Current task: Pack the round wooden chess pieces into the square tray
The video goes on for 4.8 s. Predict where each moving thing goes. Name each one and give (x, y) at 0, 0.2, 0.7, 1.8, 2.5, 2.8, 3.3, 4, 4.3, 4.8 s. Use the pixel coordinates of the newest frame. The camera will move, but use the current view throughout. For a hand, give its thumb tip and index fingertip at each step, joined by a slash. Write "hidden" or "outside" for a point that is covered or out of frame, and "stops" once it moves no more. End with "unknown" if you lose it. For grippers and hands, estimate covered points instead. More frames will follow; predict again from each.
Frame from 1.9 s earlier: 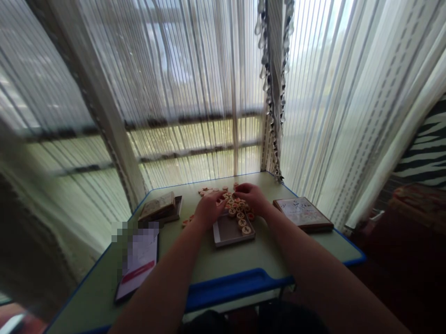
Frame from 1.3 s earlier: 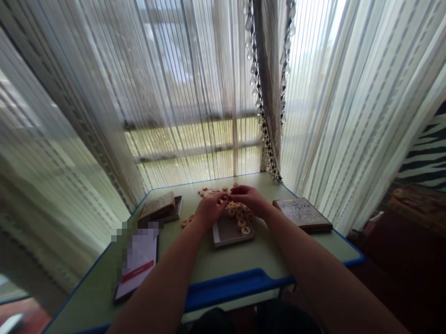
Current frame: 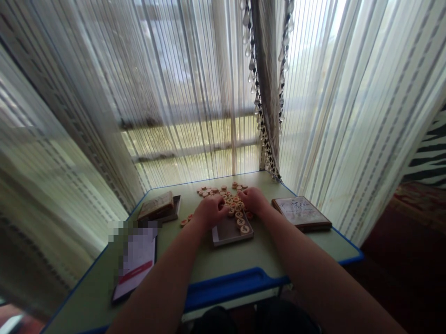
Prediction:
left hand: (226, 206)/(225, 207) (225, 205)/(223, 205) (219, 200)/(214, 203) (223, 204)/(219, 205) (224, 213)/(220, 209) (221, 220)/(221, 216) (223, 219)/(220, 216) (229, 218)/(225, 220) stops

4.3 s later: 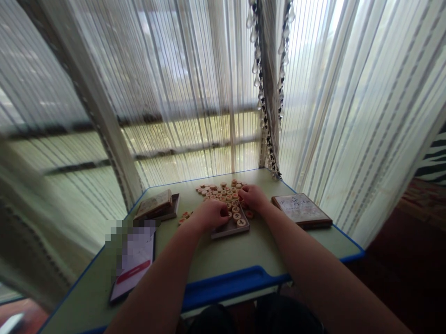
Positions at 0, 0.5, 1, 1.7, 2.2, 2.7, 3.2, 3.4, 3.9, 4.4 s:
left hand: (229, 218)/(226, 219) (230, 217)/(228, 217) (217, 198)/(213, 202) (224, 215)/(223, 216) (228, 216)/(224, 216) stops

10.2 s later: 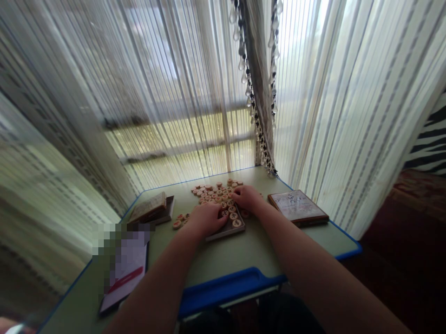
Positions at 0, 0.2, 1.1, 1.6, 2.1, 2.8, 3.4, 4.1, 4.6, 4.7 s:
left hand: (228, 216)/(220, 216) (229, 216)/(221, 216) (231, 218)/(223, 218) (230, 218)/(222, 219) (226, 220)/(221, 221) (227, 218)/(224, 216) (224, 216)/(222, 215) (225, 216)/(223, 215) (217, 203)/(212, 208) (217, 203)/(212, 207)
right hand: (233, 193)/(235, 197) (232, 194)/(235, 198) (232, 194)/(234, 198) (232, 194)/(235, 197) (233, 194)/(236, 198) (232, 194)/(235, 198) (231, 195)/(233, 199) (231, 198)/(232, 198) (233, 205)/(229, 204) (234, 206)/(228, 206)

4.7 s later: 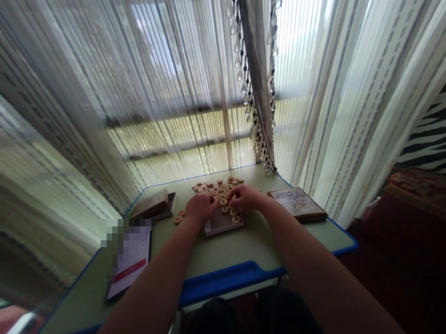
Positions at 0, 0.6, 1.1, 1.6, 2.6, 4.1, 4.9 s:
right hand: (233, 203)/(228, 203) (236, 201)/(228, 203) (241, 186)/(239, 185) (238, 192)/(234, 192) (237, 192)/(235, 193) (237, 192)/(235, 193) (235, 197)/(234, 194)

